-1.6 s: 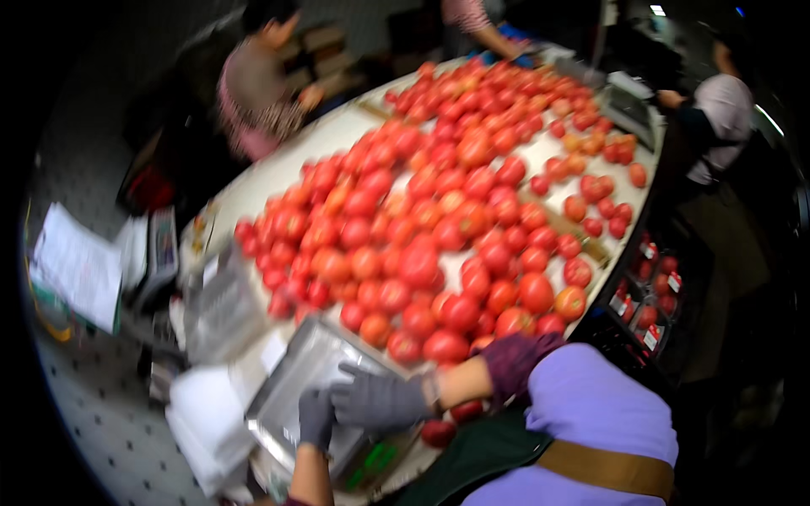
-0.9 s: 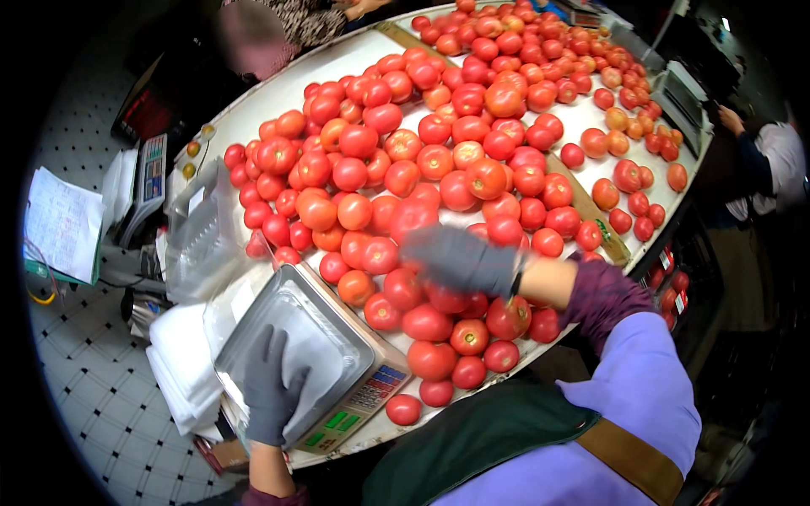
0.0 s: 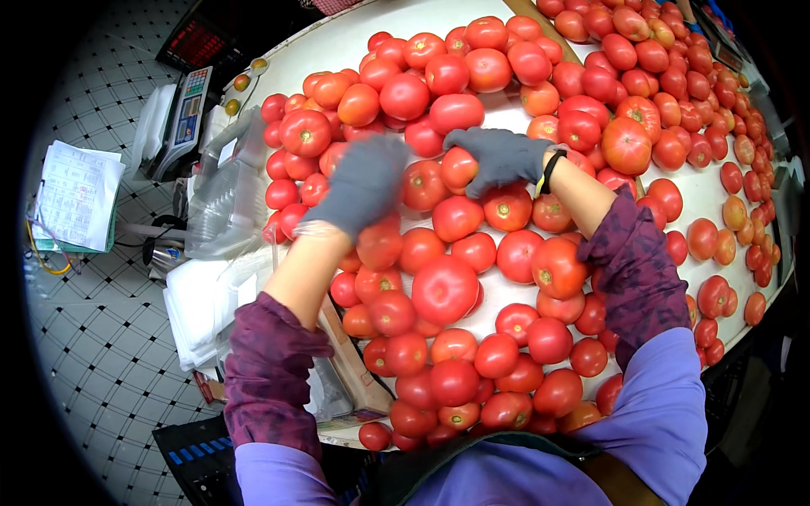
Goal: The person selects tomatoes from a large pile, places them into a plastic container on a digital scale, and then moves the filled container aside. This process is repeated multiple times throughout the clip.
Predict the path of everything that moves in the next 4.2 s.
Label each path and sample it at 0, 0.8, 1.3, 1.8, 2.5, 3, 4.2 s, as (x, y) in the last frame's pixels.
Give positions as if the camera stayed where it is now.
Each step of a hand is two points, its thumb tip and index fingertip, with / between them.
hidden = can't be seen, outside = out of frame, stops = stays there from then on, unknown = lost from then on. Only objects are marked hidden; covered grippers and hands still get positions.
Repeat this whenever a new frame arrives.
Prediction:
orange-red tomato: hidden (444, 236) (447, 222) (283, 429) (251, 407) (251, 395) hidden
large orange-red tomato: (626, 144) (626, 144) (620, 142) (456, 261) (248, 363) (256, 370) (256, 370)
left hand: (389, 178)/(393, 161) (433, 262)/(449, 209) (459, 237)/(440, 191) (262, 440)/(285, 382) (260, 398)/(238, 387) (267, 387)/(236, 376) (278, 386)/(242, 358)
right hand: (475, 191)/(451, 150) (492, 306)/(490, 280) (609, 153)/(618, 108) (490, 224)/(438, 214) (275, 370)/(257, 355) (452, 297)/(427, 255) (373, 198)/(374, 158)

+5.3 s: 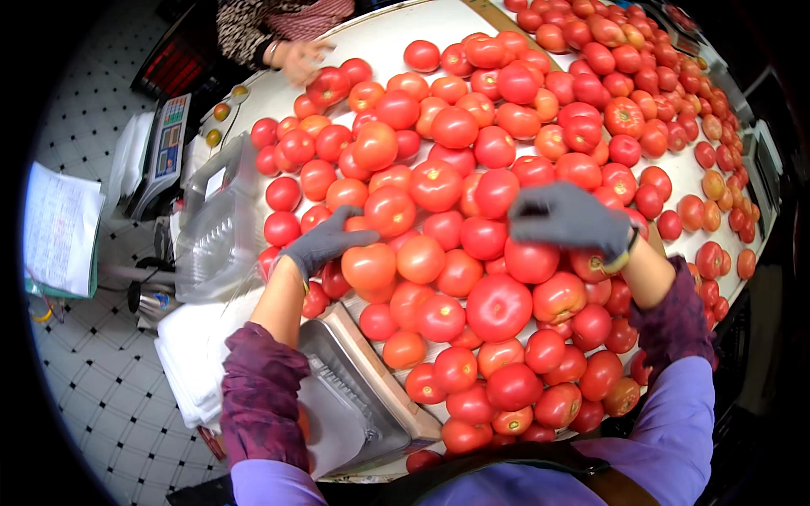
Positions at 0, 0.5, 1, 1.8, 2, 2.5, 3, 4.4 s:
clear plastic clamshell container: (332, 411) (332, 411) (332, 411) (332, 411) (332, 411) (332, 411) (308, 381) (309, 380)
red tomato: (359, 230) (242, 267) (291, 441) (319, 444) stops
pinkish-red tomato: hidden hidden hidden (529, 98) (385, 277) (292, 403) stops
left hand: (376, 234)/(362, 220) (185, 263)/(224, 226) (328, 445)/(277, 418) (288, 500)/(274, 494) (275, 493)/(263, 487) (221, 426)/(224, 410) (171, 386)/(198, 352) (282, 447)/(292, 439)
right hand: (524, 230)/(526, 219) (481, 160)/(480, 130) (484, 131)/(487, 110) (555, 84)/(532, 82) (392, 272)/(373, 217) (374, 358)/(364, 299) (397, 386)/(407, 379) (280, 469)/(284, 446)

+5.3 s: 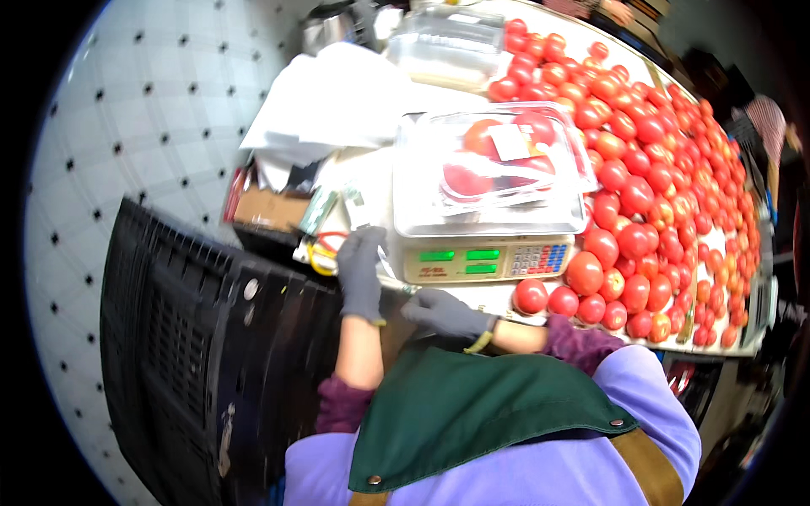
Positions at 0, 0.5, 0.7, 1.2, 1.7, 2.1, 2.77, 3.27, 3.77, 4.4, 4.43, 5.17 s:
clear plastic clamshell container: (500, 158) (495, 156) (496, 149) (493, 167) (654, 298) (659, 402) hidden hidden hidden hidden hidden hidden
orange-red tomato: (467, 175) (467, 176) (473, 165) (472, 191) (660, 365) (649, 416) hidden hidden hidden hidden hidden hidden
large orange-red tomato: (486, 139) (493, 134) (496, 132) (602, 221) (675, 313) (667, 396) hidden hidden hidden hidden hidden hidden
red tomato: (529, 173) (530, 172) (535, 159) (635, 240) (697, 314) (675, 406) hidden hidden hidden hidden hidden hidden
pinkish-red tomato: (533, 130) (538, 131) (540, 126) (640, 198) (707, 274) (687, 390) hidden hidden hidden hidden hidden hidden
clear plastic clamshell container: hidden hidden hidden hidden hidden hidden (570, 87) (444, 31) (440, 40) (517, 182) (518, 181) (509, 171)
white foam liner sheet: hidden hidden hidden hidden hidden hidden (477, 124) (359, 79) (344, 30) (514, 184) (516, 182) (534, 173)
left hand: (378, 227)/(379, 223) (456, 192)/(476, 162) (453, 184)/(474, 149) (441, 126)/(432, 129) (651, 341)/(666, 286) (629, 400)/(648, 389) (600, 300)/(606, 285) (391, 114)/(386, 106) (313, 61)/(310, 65) (522, 183)/(514, 190) (524, 182)/(517, 190) (546, 205)/(558, 175)
right hand: (405, 309)/(409, 313) (515, 256)/(510, 269) (517, 237)/(511, 249) (580, 200)/(557, 183) (677, 340)/(673, 326) (661, 423)/(661, 414) (691, 250)/(694, 238) (469, 63)/(475, 61) (466, 38)/(472, 37) (556, 258)/(561, 242) (554, 258)/(558, 236) (614, 239)/(625, 216)

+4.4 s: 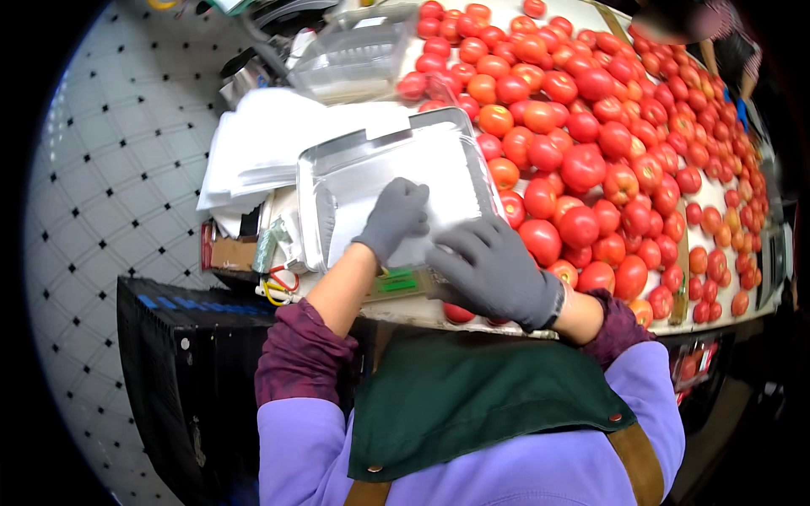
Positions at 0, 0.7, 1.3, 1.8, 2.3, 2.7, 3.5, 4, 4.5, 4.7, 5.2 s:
clear plastic clamshell container: (397, 200) (405, 184) (391, 192) stops
white foam liner sheet: (400, 200) (413, 186) (406, 187) stops
large pinkish-red tomato: hidden hidden hidden hidden (595, 96) (555, 227) (418, 204) (354, 231) (370, 159) (539, 120) (563, 105)
small red tomato: hidden hidden hidden hidden hidden hidden (526, 76) (363, 177) (366, 176) (367, 176) (329, 210)
left hand: (423, 192)/(421, 200) (442, 214)/(450, 178) (551, 263)/(541, 216) (553, 281)/(547, 228) (572, 219)/(543, 177) (549, 214)/(545, 202) (444, 221)/(395, 168) (372, 234)/(336, 206) (380, 177)/(325, 143) (379, 187)/(352, 149) (348, 222)/(322, 185)
right hand: (443, 277)/(440, 254) (552, 230)/(563, 200) (617, 252)/(631, 221) (590, 136)/(601, 119) (593, 116)/(588, 83) (544, 96)/(538, 76) (549, 74)/(524, 57) (380, 184)/(362, 173) (425, 141)/(396, 124) (557, 102)/(529, 98) (589, 81)/(592, 80)

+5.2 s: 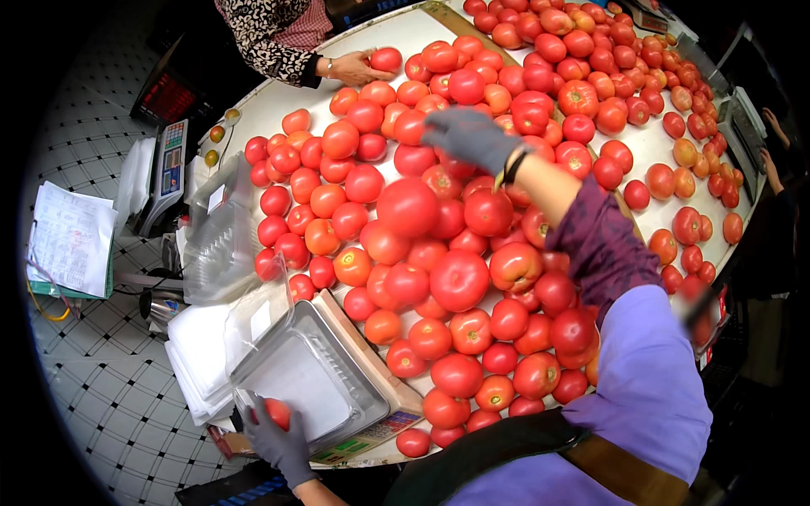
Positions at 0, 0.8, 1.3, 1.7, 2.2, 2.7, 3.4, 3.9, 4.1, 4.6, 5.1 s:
large pinkish-red tomato: (408, 207) (424, 167) stops
small red tomato: (275, 415) (289, 431) stops
large red tomato: hidden (525, 152) (530, 149) (319, 411) (312, 416) stops
deep pinkish-red tomato: hidden hidden hidden (563, 175) (579, 193) (599, 158) (271, 399) stops
left hand: (293, 417)/(258, 401) (273, 424)/(253, 412) (457, 339)/(439, 293) (340, 430)/(286, 389) (319, 419)/(288, 399) (280, 448)/(260, 441) (295, 443)/(277, 432) (403, 439)/(396, 426) (462, 393)/(444, 367) (474, 369)/(441, 339) (473, 371)/(445, 340)
right hand: (420, 157)/(431, 140) (528, 158)/(535, 137) (519, 179)/(527, 137) (566, 151)/(571, 135) (576, 196)/(585, 175) (605, 149)/(599, 135) (278, 403)/(256, 377) (634, 306)/(630, 286) (571, 326)/(590, 289) (592, 295)/(573, 269) (534, 344)/(538, 321)

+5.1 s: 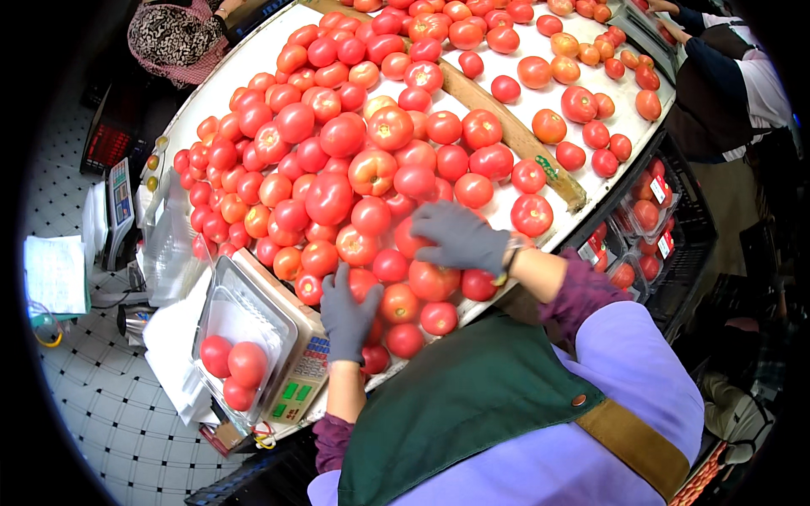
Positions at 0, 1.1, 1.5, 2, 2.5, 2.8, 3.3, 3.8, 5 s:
clear plastic clamshell container: (243, 344) (243, 344) (243, 344) (243, 344) (243, 344) (243, 344) (243, 344) (234, 357) (226, 358)
light orange-red tomato: hidden hidden hidden hidden (364, 196) (243, 316) (242, 302) (237, 312) (211, 340)
left hand: (377, 288)/(344, 263) (372, 139)/(365, 105) (392, 192)/(387, 162) (300, 164)/(282, 136) (349, 220)/(294, 194) (230, 323)/(206, 318) (189, 373)/(197, 374) (211, 384)/(197, 365) (277, 421)/(280, 415)
right hand: (423, 245)/(421, 222) (412, 189)/(420, 142) (414, 143)/(412, 119) (407, 156)/(399, 124) (425, 60)/(434, 64) (429, 71)/(442, 68) (310, 210)/(303, 202) (266, 285)/(289, 324) (281, 421)/(275, 411)

